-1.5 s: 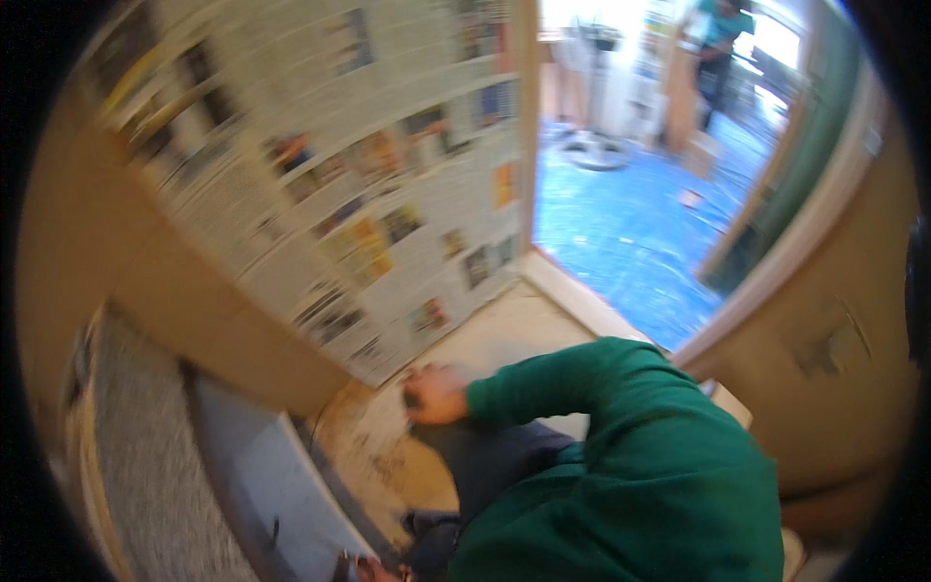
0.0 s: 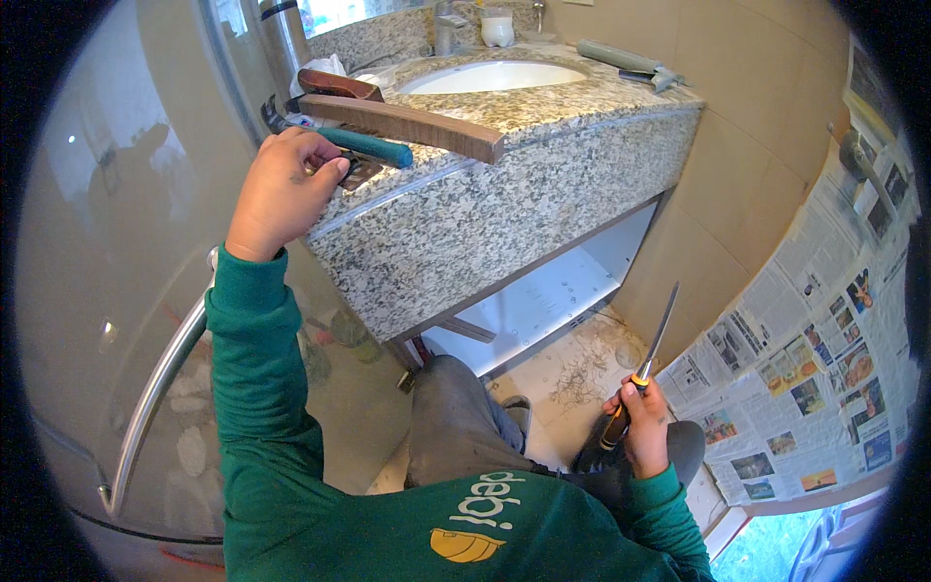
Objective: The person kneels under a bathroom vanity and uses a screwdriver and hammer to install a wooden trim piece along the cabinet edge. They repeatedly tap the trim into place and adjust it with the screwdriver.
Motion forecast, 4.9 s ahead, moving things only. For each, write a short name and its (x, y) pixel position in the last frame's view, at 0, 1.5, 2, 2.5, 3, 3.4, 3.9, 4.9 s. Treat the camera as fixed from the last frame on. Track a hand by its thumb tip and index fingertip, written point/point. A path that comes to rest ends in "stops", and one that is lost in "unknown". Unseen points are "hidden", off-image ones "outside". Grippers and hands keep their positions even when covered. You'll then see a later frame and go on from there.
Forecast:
chisel with black and yellow handle: (637, 384) (618, 316) (619, 321) (618, 320) (629, 359) (619, 371) (614, 378) (688, 148)
black chisel tip cap: hidden (511, 262) (519, 268) (517, 268) (510, 264) (526, 276) (534, 299) (622, 43)
left hand: (336, 164)/(327, 157) (505, 281)/(507, 236) (517, 293)/(524, 239) (515, 291)/(519, 240) (516, 290)/(514, 233) (524, 301)/(534, 245) (526, 321)/(547, 267) (524, 375)/(530, 335)
right hand: (628, 383)/(625, 384) (645, 360)/(661, 320) (644, 363)/(658, 323) (647, 360)/(660, 322) (662, 376)/(645, 401) (657, 379)/(624, 406) (650, 380)/(617, 408) (687, 171)/(690, 147)

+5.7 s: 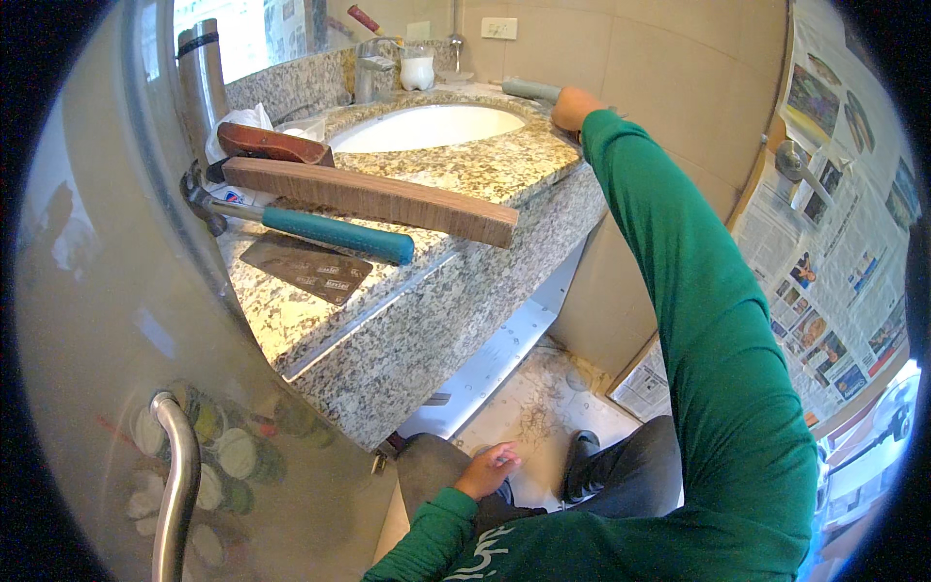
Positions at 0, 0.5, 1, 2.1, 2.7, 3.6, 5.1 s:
left hand: (517, 464)/(515, 445) (518, 461)/(516, 448) (513, 459)/(513, 449) (519, 437)/(511, 434) (728, 463)/(706, 468) (825, 439)/(813, 443) unknown
right hand: (559, 112)/(562, 110) (557, 111)/(561, 110) (590, 94)/(604, 88) (656, 484)/(654, 476) outside unknown

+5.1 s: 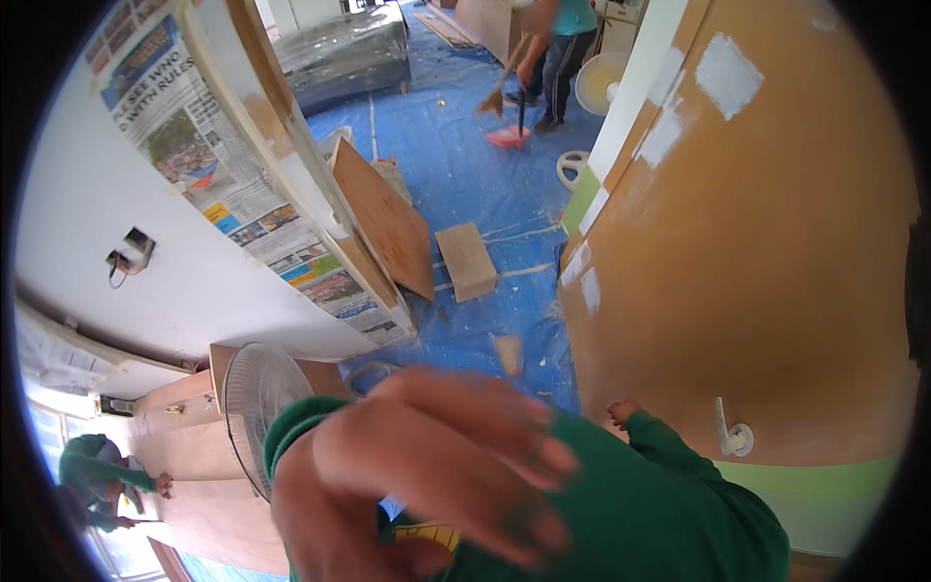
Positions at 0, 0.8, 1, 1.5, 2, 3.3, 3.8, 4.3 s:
left hand: (428, 574)/(501, 510) (568, 15)/(576, 9) (521, 62)/(535, 56) (537, 19)/(524, 3) (516, 28)/(526, 40) unknown
right hand: (606, 407)/(605, 411) (592, 332)/(593, 335) (595, 282)/(593, 288) (586, 260)/(584, 268) (539, 167)/(539, 174) (580, 39)/(577, 44) (593, 71)/(593, 77) (623, 92)/(622, 95)

